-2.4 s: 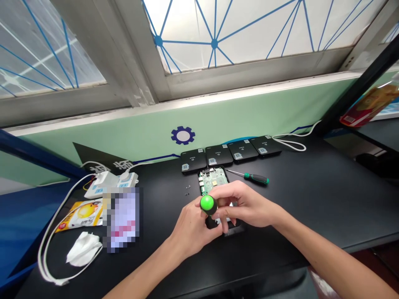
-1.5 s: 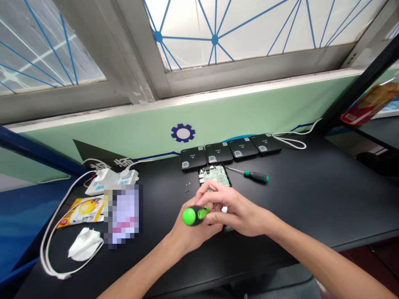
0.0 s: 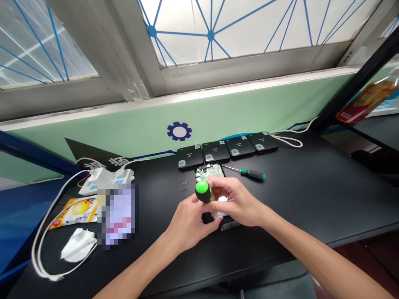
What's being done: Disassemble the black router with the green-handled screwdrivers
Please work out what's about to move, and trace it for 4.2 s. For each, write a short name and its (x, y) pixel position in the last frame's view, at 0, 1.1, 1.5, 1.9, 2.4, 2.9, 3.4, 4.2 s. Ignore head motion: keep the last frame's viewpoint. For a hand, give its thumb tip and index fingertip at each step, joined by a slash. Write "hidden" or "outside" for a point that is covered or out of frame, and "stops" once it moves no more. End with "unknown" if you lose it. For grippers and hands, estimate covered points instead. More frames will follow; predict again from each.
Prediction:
lime green and black screwdriver: (204, 195) (203, 186) (205, 196) (202, 189) (207, 189) (213, 188) stops
left hand: (216, 216)/(211, 216) (214, 216)/(214, 213) (218, 216)/(211, 215) (216, 215)/(214, 213) (218, 216)/(214, 208) (219, 215)/(216, 206) (215, 210)/(212, 209) (210, 207)/(210, 213)
right hand: (198, 216)/(208, 205) (205, 195)/(195, 197) (200, 221)/(209, 193) (204, 206)/(197, 197) (205, 207)/(209, 193) (205, 215)/(216, 189) (209, 201)/(201, 184) (209, 203)/(206, 189)

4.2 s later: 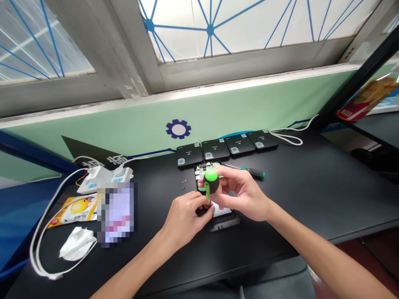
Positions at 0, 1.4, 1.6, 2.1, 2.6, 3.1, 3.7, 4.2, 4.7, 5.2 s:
lime green and black screwdriver: (211, 185) (220, 188) (220, 184) (230, 183) (247, 168) (242, 173) (241, 174) (241, 174) (240, 173) (248, 165)
left hand: (210, 205)/(210, 211) (211, 208)/(214, 211) (212, 209)/(214, 211) (214, 207)/(213, 211) (205, 192)/(205, 196) (186, 181)/(182, 182) (182, 187)/(181, 189) (185, 189)/(186, 192) (179, 185)/(181, 185) (185, 193)/(184, 202)
right hand: (209, 201)/(206, 187) (210, 211)/(219, 184) (213, 201)/(217, 187) (234, 188)/(214, 179) (253, 175)/(241, 166) (247, 179)/(234, 172) (246, 182)/(232, 175) (246, 182)/(231, 175) (245, 181)/(232, 175) (258, 145)/(242, 157)

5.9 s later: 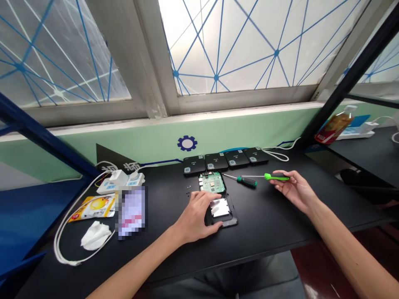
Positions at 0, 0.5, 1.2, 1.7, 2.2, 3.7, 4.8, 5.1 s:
lime green and black screwdriver: (272, 177) (267, 179) (259, 178) stops
silver notched metal plate: (219, 207) (220, 206) (216, 204) (213, 201) (218, 192) (215, 189) (210, 196) (211, 199)
left hand: (219, 221)/(222, 198) (219, 215)/(222, 188) (217, 211)/(216, 193) (215, 207)/(211, 191) (207, 193)/(207, 178) (209, 189)/(209, 194) (217, 205)/(214, 187) (218, 209)/(216, 188)
right hand: (281, 170)/(277, 171) (270, 179)/(269, 176) (263, 178)/(264, 176) (221, 186)/(220, 192) (225, 183)/(226, 191) (222, 182)/(217, 183) (218, 194)/(215, 192) (220, 190)/(220, 197)

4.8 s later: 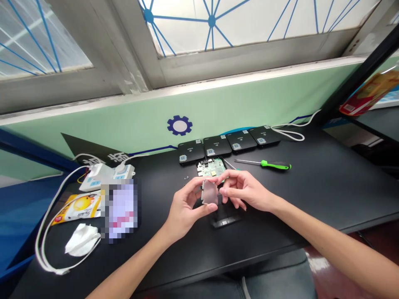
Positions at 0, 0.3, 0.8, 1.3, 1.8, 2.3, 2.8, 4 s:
silver notched metal plate: (210, 194) (211, 196) (212, 200) (217, 196) (217, 195) (217, 196) (217, 195) (221, 191)
right hand: (220, 191)/(216, 186) (222, 186)/(223, 193) (219, 193)/(225, 197) (223, 184)/(229, 190) (222, 184)/(229, 190) (222, 185)/(229, 190) (223, 185)/(228, 191) (222, 185)/(229, 187)

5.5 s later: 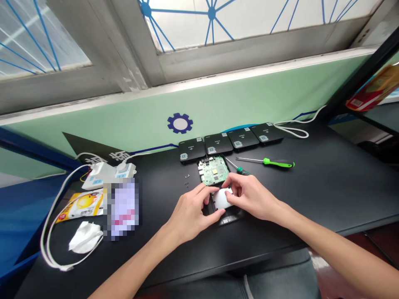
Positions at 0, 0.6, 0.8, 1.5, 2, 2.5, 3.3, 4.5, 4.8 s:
left hand: (221, 211)/(219, 194) (223, 210)/(219, 195) (223, 210)/(219, 195) (222, 206)/(217, 196) (223, 211)/(218, 195) (221, 214)/(219, 196) (213, 204)/(217, 194) (216, 201)/(217, 196) (221, 210)/(217, 197)
right hand: (228, 195)/(226, 193) (224, 193)/(226, 193) (223, 194)/(226, 192) (223, 194)/(225, 191) (223, 200)/(224, 193) (227, 210)/(223, 194) (227, 211)/(223, 196) (224, 212)/(221, 196) (223, 211)/(221, 196)

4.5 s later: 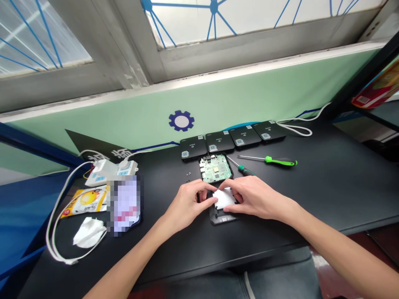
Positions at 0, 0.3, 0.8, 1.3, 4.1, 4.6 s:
left hand: (217, 198)/(218, 193) (222, 208)/(218, 194) (221, 208)/(218, 196) (221, 208)/(217, 193) stops

